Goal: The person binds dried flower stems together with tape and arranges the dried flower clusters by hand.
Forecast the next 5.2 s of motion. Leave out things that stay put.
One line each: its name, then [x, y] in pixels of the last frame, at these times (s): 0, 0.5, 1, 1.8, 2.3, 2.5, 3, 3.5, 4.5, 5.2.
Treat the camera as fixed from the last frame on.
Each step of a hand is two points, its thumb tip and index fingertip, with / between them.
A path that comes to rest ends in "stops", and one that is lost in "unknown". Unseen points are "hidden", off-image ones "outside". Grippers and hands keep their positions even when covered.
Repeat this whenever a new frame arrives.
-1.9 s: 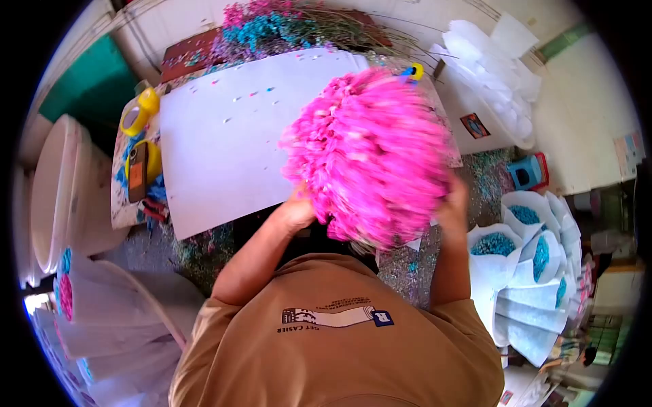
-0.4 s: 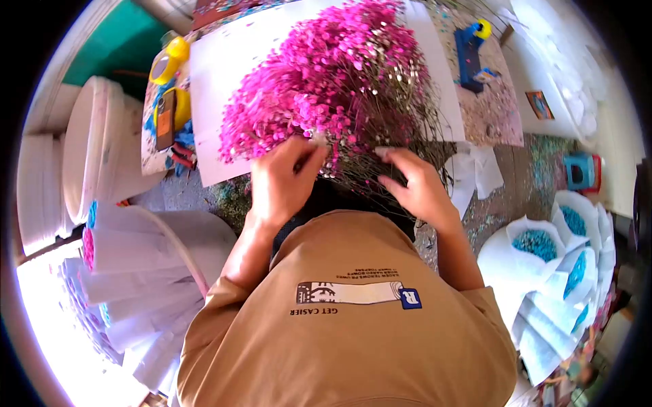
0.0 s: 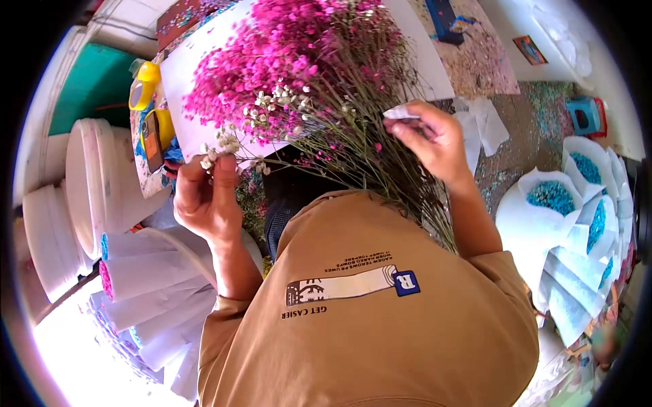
large pink dried flower bunch: [301, 81] [322, 86] [336, 93] [339, 86] [311, 75] [303, 74] [311, 77] [328, 75] [322, 53] [334, 72]
white and pink flower sprig: [265, 127] [305, 105] [303, 122] [307, 125] [299, 115] [303, 118] [303, 124] [293, 114] [265, 112] [350, 115]
left hand: [228, 156]/[216, 157] [295, 109]/[271, 78] [410, 196]/[406, 195] [403, 209]/[409, 207] [391, 192]/[398, 187] [395, 190]/[397, 187] [390, 200]/[395, 196] [336, 127]/[339, 122] [365, 102]/[370, 88] [436, 168]/[441, 167]
right hand: [395, 127]/[390, 114] [429, 200]/[428, 189] [433, 192]/[435, 180] [436, 202]/[432, 214] [433, 214]/[430, 223] [430, 206]/[430, 219] [409, 188]/[403, 204] [446, 155]/[445, 153] [475, 110]/[470, 107] [447, 182]/[446, 206]

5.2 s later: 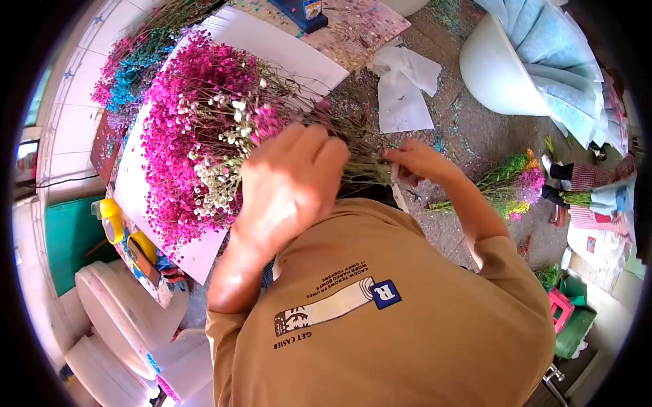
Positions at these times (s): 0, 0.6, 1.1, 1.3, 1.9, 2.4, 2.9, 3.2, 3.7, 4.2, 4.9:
large pink dried flower bunch: [229, 132] [222, 142] [222, 137] [218, 138] [209, 153] [203, 149] [216, 141] [220, 138] stops
white and pink flower sprig: [229, 178] [247, 208] [245, 204] [222, 201] [105, 301] [240, 214] [248, 153] [283, 134] [303, 129] [321, 145] [297, 168]
left hand: [328, 165]/[327, 164] [333, 245]/[326, 244] [324, 237]/[315, 247] [268, 199]/[263, 198] [71, 280]/[69, 266] [258, 134]/[260, 132] [271, 109]/[278, 104] [287, 109]/[294, 99] [334, 93]/[333, 93] [361, 109]/[360, 105] [353, 149]/[354, 140]
right hand: [384, 155]/[398, 175] [388, 173]/[397, 185] [395, 181]/[404, 187] [397, 147]/[399, 162] [289, 154]/[284, 129] [329, 145]/[331, 131] [354, 147]/[355, 130] [376, 150]/[374, 138] [375, 163]/[375, 155] [371, 150]/[387, 150] [378, 157]/[382, 159]

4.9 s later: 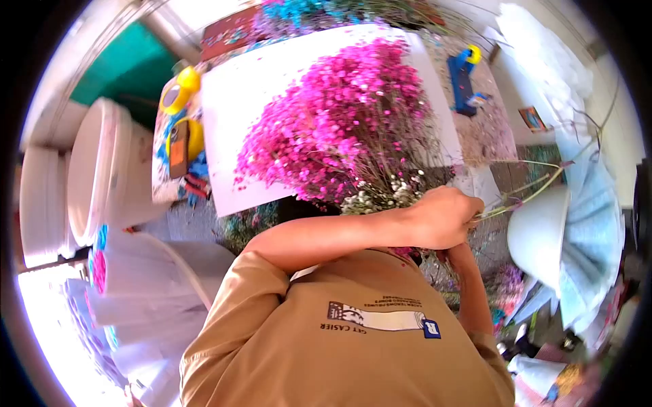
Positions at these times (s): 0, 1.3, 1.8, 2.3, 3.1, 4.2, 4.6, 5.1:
large pink dried flower bunch: [351, 127] [370, 139] [333, 139] [321, 131] [323, 129] [305, 137] [316, 133] [314, 133]
white and pink flower sprig: [418, 203] [367, 151] [219, 274] hidden hidden hidden hidden hidden
left hand: [465, 222]/[468, 217] [377, 55]/[386, 65] [213, 257]/[212, 248] [246, 168]/[239, 158] [235, 151]/[235, 151] [216, 183]/[226, 188] [256, 174]/[260, 175] [227, 150]/[231, 148]
right hand: [442, 235]/[443, 238] [458, 231]/[456, 228] [402, 175]/[397, 168] [276, 163]/[272, 151] [291, 147]/[291, 143] [276, 187]/[269, 127] [303, 129]/[306, 100] [306, 126]/[312, 97]

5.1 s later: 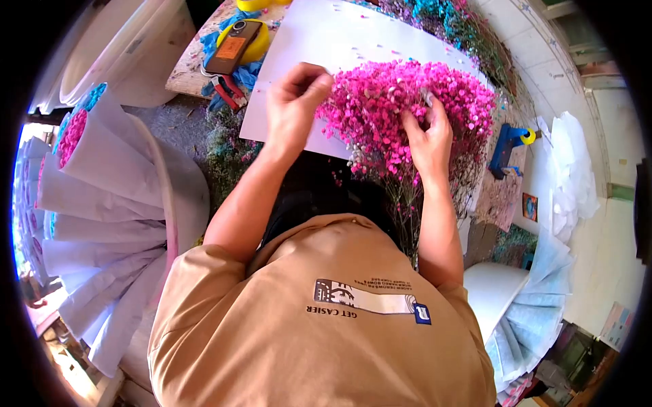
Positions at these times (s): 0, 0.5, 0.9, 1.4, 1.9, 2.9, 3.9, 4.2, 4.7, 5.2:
large pink dried flower bunch: [407, 120] [408, 124] [426, 143] [392, 141] [399, 142] [405, 140] [396, 134] [401, 143] [400, 138] [413, 132]
thin sprig with sparse white and pink buds: hidden [336, 166] [331, 169] [364, 196] [370, 205] [390, 226] [385, 218] [381, 217] [383, 226] [413, 209]
left hand: [332, 80]/[333, 80] [321, 165]/[315, 160] [324, 175]/[317, 169] [370, 226]/[379, 223] [396, 262]/[391, 256] [408, 287]/[401, 281] [407, 252]/[406, 249] [402, 252]/[399, 248] [405, 279]/[400, 273] [413, 205]/[408, 205]
right hand: [408, 111]/[425, 91] [420, 103]/[441, 89] [438, 188]/[446, 160] [397, 281]/[396, 287] [415, 265]/[407, 269] [410, 262]/[405, 264] [416, 272]/[407, 279] [418, 280]/[411, 282] [408, 265]/[402, 272] [450, 257]/[444, 262]

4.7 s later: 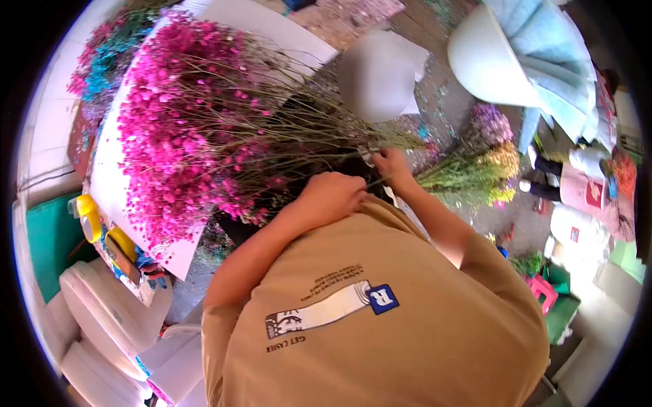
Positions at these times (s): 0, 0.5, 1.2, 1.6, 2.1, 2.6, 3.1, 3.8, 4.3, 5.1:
large pink dried flower bunch: [219, 127] [191, 138] [195, 139] [161, 133] [152, 122] [154, 121] [156, 123] [151, 123] [164, 122] [189, 106]
thin sprig with sparse white and pink buds: [285, 198] [217, 232] hidden hidden hidden hidden hidden hidden hidden hidden
small pink flower sprig: hidden hidden hidden hidden hidden hidden hidden [196, 157] [205, 207] [205, 209]
left hand: [363, 196]/[356, 195] [208, 238]/[215, 233] [215, 279]/[206, 275] [193, 221]/[196, 171] [202, 191]/[205, 180] [246, 227]/[240, 225] [212, 155]/[207, 155] [186, 156]/[195, 163] [194, 199]/[201, 194] [220, 219]/[241, 208]
right hand: [373, 159]/[380, 167] [363, 129]/[369, 136] [242, 77]/[240, 64] [246, 162]/[197, 91] [237, 152]/[198, 108] [223, 126]/[218, 99] [227, 131]/[214, 108] [215, 135]/[207, 104] [228, 114]/[207, 82] [371, 137]/[376, 147]

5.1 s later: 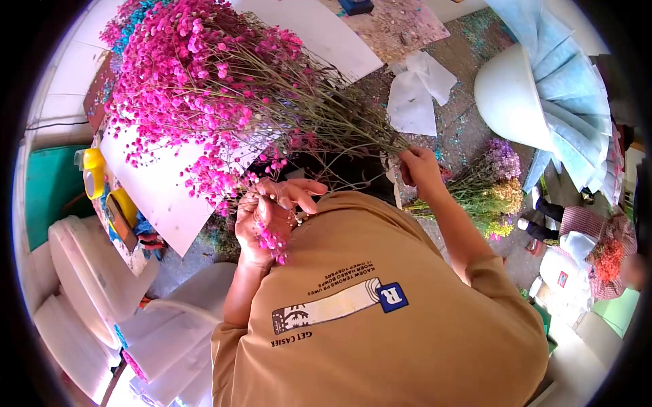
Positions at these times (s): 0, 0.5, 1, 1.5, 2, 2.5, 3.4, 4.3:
large pink dried flower bunch: [229, 81] [214, 81] [212, 87] [199, 92] [189, 82] [198, 86] [253, 113] [215, 165]
small pink flower sprig: [244, 188] [255, 184] [208, 204] [188, 257] hidden hidden hidden hidden
left hand: [258, 202]/[282, 195] [273, 216]/[295, 211] [225, 232]/[247, 221] [186, 276]/[182, 267] [224, 119]/[213, 139] [203, 222]/[195, 199] [274, 192]/[250, 156] [178, 243]/[173, 238]
right hand: [399, 152]/[401, 162] [376, 140]/[371, 150] [377, 140]/[371, 152] [304, 98]/[303, 77] [277, 111]/[267, 79] [265, 23]/outside [314, 142]/[294, 81] [251, 222]/[221, 192]

